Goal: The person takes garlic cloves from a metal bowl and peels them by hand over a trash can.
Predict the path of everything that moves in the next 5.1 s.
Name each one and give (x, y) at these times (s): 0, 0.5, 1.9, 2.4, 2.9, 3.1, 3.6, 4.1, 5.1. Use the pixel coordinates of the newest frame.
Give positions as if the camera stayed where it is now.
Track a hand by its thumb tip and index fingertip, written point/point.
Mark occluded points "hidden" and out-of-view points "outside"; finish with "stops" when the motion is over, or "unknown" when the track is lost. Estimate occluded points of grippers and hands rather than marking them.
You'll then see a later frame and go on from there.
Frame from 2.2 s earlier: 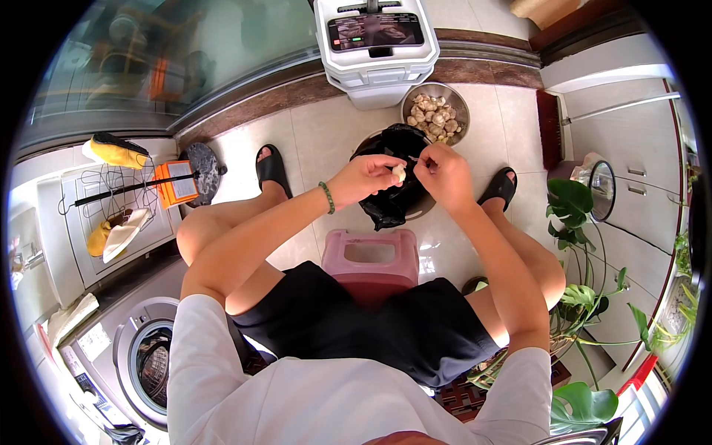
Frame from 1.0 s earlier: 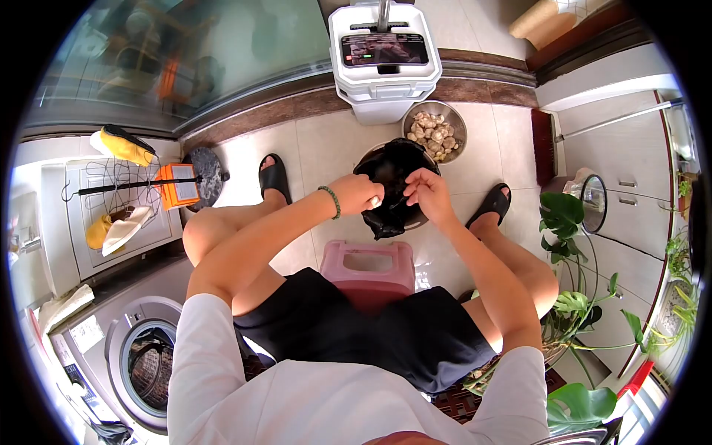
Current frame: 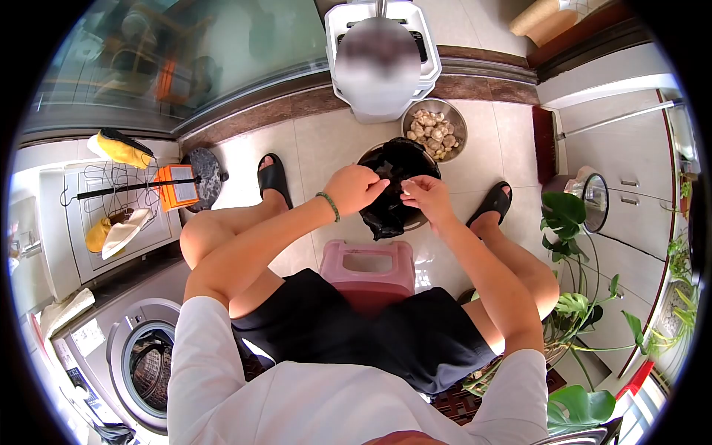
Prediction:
pale garlic clove: (405, 186) (400, 201) (429, 161) (421, 170) (412, 175) (409, 180) (401, 184) (394, 169) (396, 171)
left hand: (372, 190)/(373, 180) (386, 163)/(400, 179) (392, 281)/(384, 263) (398, 403)/(412, 388) (401, 196)/(406, 165) (402, 194)/(407, 170) (393, 186)/(399, 176) (388, 173)/(390, 169) (393, 175)/(392, 172)
right hand: (403, 183)/(402, 185) (404, 189)/(393, 196) (434, 150)/(430, 153) (424, 158)/(422, 161) (414, 162)/(415, 161) (412, 162)/(407, 167) (405, 167)/(396, 182) (411, 163)/(409, 158) (407, 175)/(405, 160)

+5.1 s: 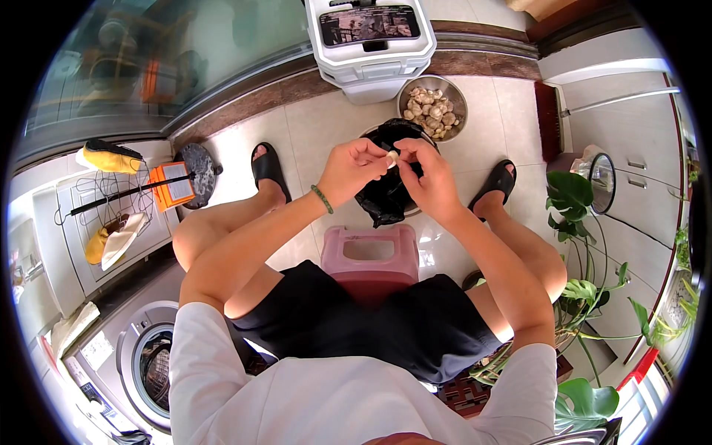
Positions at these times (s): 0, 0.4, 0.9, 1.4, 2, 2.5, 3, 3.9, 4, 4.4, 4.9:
left hand: (388, 162)/(387, 159) (378, 146)/(382, 150) (382, 146)/(390, 138) (389, 154)/(399, 150) (390, 156)/(399, 153) (386, 152)/(394, 149) (387, 152)/(396, 146) (395, 157)/(405, 152) (394, 158)/(404, 155) (395, 156)/(406, 152) (392, 152)/(402, 147)
right hand: (403, 162)/(400, 147) (402, 167)/(398, 150) (405, 167)/(406, 149) (403, 165)/(406, 149) (404, 171)/(401, 155) (406, 162)/(408, 144) (403, 170)/(407, 145) (406, 174)/(402, 147) (406, 176)/(402, 149) (406, 174)/(403, 145) (404, 169)/(403, 142)

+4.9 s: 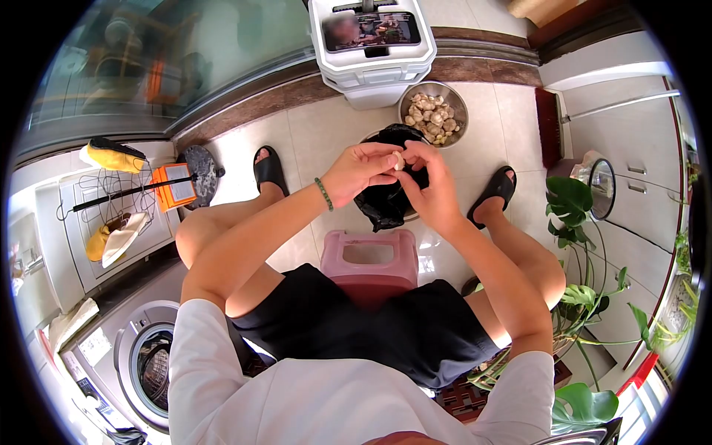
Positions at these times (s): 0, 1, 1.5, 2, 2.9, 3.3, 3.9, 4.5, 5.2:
right hand: (403, 173)/(403, 146) (406, 168)/(407, 162) (405, 176)/(405, 170) (401, 173)/(410, 152) (405, 172)/(410, 147) (411, 165)/(411, 161) (412, 165)/(415, 164) (411, 167)/(411, 163) (407, 174)/(407, 170)

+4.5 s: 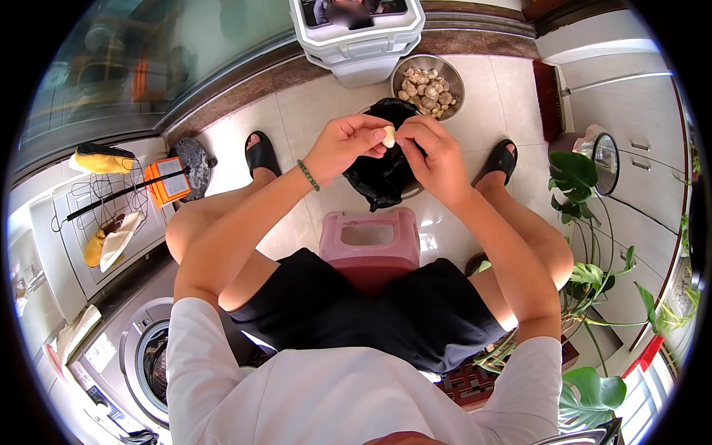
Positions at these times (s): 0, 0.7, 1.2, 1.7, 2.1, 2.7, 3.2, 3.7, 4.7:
left hand: (379, 131)/(390, 127) (372, 120)/(385, 112) (375, 126)/(391, 118) (380, 132)/(394, 124) stops
right hand: (404, 140)/(403, 136) (400, 148)/(400, 144) (398, 149)/(403, 131) (397, 145)/(397, 125) (396, 145)/(395, 128) stops

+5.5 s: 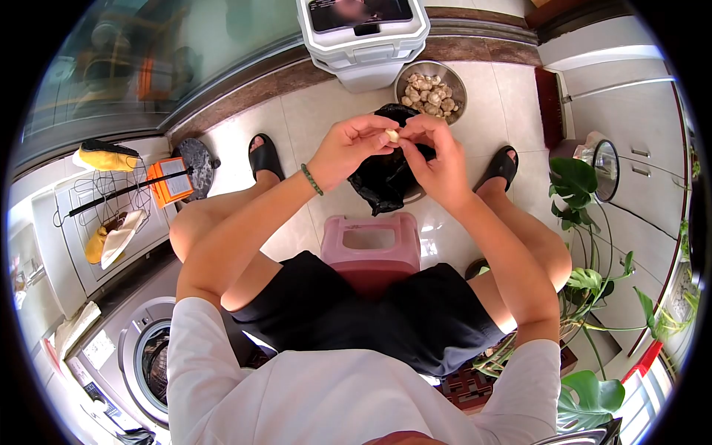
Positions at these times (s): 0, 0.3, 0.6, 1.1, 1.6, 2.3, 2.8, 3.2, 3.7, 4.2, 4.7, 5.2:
pale garlic clove: (392, 136) (393, 137) (392, 138) (392, 134) (392, 129) (389, 137) (386, 132) (387, 133) (392, 140) (382, 133) stops
left hand: (385, 136)/(397, 126) (385, 136)/(397, 127) (385, 138)/(396, 128) (384, 134)/(394, 124) (383, 139)/(392, 126) (386, 151)/(392, 126) (377, 137)/(389, 121) (377, 134)/(390, 123) (387, 143)/(396, 133) (377, 131)/(386, 127) (369, 132)/(381, 130) (374, 130)/(386, 129)
right hand: (404, 140)/(411, 123) (405, 140)/(408, 123) (404, 143)/(405, 126) (405, 144)/(407, 129) (407, 136)/(409, 123) (402, 142)/(404, 141) (414, 135)/(416, 136) (402, 145)/(404, 140) (404, 145)/(402, 134) (394, 134)/(383, 120) (390, 140)/(372, 123) (400, 140)/(372, 118)

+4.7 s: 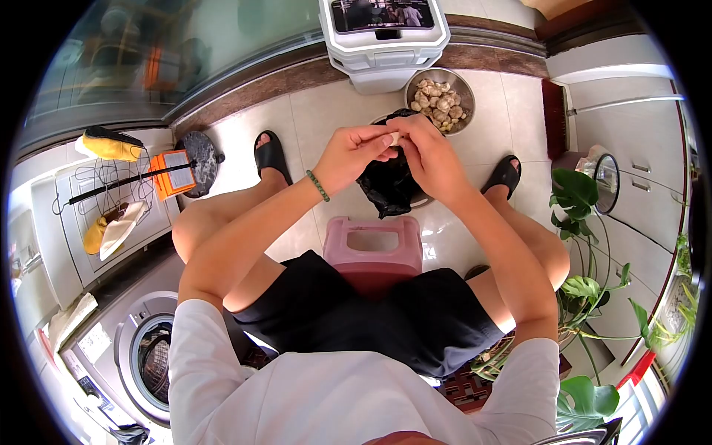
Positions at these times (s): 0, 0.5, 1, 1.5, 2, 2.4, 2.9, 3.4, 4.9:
pale garlic clove: (394, 138) (399, 138) (409, 136) (417, 134) (412, 141) stops
left hand: (388, 137)/(398, 135) (393, 135)/(404, 134) (403, 134)/(413, 133) (411, 131)/(422, 125) (408, 135)/(419, 134) (406, 136)/(416, 142) (407, 134)/(418, 139) (407, 136)/(418, 139) (408, 142)/(414, 136)
right hand: (408, 146)/(392, 128) (417, 146)/(393, 123) (422, 141)/(406, 121) (427, 138)/(428, 113) (428, 146)/(416, 117) (426, 155)/(406, 121) (427, 153)/(414, 122) (421, 155)/(426, 119) (425, 151)/(417, 126)

